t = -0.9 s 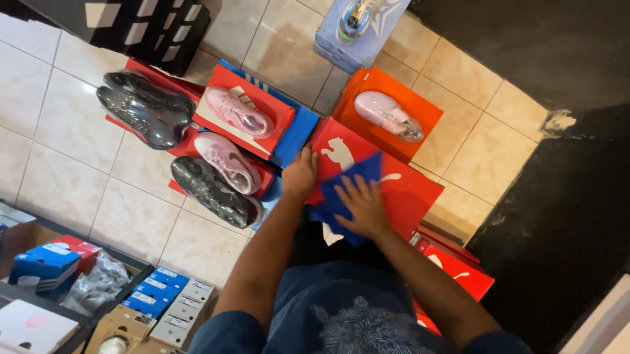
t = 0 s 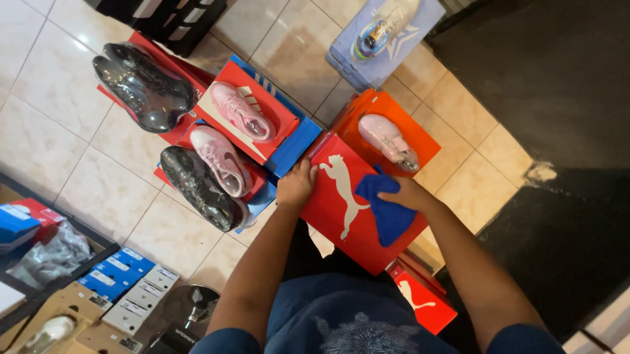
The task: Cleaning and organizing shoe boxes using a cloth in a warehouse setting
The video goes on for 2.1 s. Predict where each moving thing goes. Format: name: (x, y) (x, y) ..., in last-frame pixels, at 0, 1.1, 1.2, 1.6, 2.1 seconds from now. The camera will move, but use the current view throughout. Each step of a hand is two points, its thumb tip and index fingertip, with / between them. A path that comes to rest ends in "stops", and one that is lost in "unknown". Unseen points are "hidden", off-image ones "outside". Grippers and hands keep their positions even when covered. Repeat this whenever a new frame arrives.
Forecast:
blue cloth: (386, 206) (343, 176) (368, 202) (336, 180) (376, 204)
right hand: (374, 196)/(382, 182) (338, 171)/(346, 148) (365, 198)/(374, 172) (321, 186)/(338, 157) (362, 199)/(384, 177)

